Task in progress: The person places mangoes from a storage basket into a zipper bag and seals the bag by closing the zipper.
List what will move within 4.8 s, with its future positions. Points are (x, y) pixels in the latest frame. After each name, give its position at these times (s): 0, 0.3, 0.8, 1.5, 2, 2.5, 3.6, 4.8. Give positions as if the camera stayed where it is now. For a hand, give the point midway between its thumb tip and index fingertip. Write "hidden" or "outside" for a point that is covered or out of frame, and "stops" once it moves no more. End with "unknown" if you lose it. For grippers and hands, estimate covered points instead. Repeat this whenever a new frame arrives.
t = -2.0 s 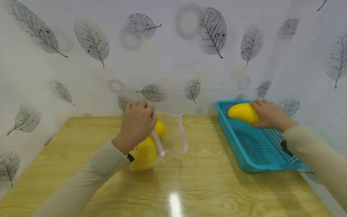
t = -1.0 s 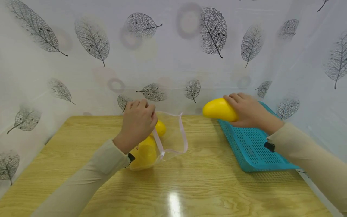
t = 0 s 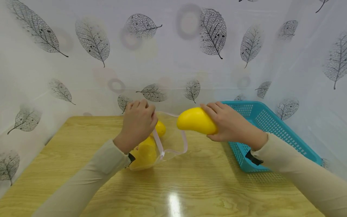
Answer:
yellow mango: (197, 121) (191, 128) (179, 136) (170, 138) (167, 139) (165, 144) (161, 145) hidden
left hand: (152, 115) (152, 114) (152, 114) (152, 114) (151, 114) (149, 113) (145, 111) (161, 118)
right hand: (204, 121) (198, 128) (186, 137) (174, 140) (172, 141) (178, 147) (175, 138) (169, 112)

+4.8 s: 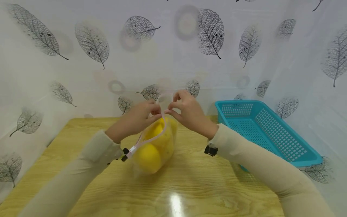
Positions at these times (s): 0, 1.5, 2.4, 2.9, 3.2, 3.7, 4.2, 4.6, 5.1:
clear zipper bag with mangoes: (155, 143) (169, 136) (165, 135) stops
left hand: (160, 118) (158, 144) (153, 140) (155, 143) (152, 145) (156, 147) (152, 140) (154, 144) (153, 147)
right hand: (168, 112) (191, 121) (179, 132) (176, 133) (175, 134) (181, 131) (179, 131) (180, 129) (182, 127)

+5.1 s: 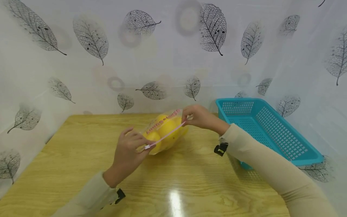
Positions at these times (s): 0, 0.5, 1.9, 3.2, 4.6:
left hand: (153, 146) (149, 146) (147, 147) (145, 139) (136, 145)
right hand: (182, 125) (183, 125) (148, 144) (158, 134) (174, 135)

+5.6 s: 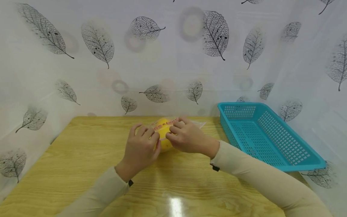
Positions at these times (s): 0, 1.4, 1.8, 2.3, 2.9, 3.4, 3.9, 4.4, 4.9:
left hand: (157, 140) (155, 143) (155, 143) (153, 144) (151, 144) (151, 144) (151, 143) (153, 146) (161, 147)
right hand: (171, 137) (181, 137) (186, 137) (193, 134) (200, 131) (202, 130) (201, 129) (201, 126) (204, 127)

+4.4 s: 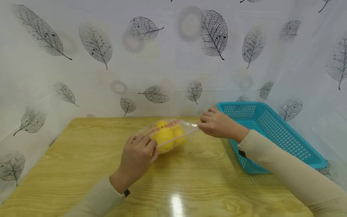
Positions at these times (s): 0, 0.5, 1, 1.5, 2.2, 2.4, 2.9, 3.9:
clear zipper bag with mangoes: (166, 135) (164, 135) (163, 139) (165, 143) (170, 144) (170, 144) (162, 143) (119, 132)
left hand: (152, 147) (160, 148) (174, 153) (184, 161) (142, 138) (143, 140) (137, 140) (95, 129)
right hand: (201, 127) (203, 127) (187, 137) (191, 136) (197, 138) (197, 138) (188, 137) (148, 126)

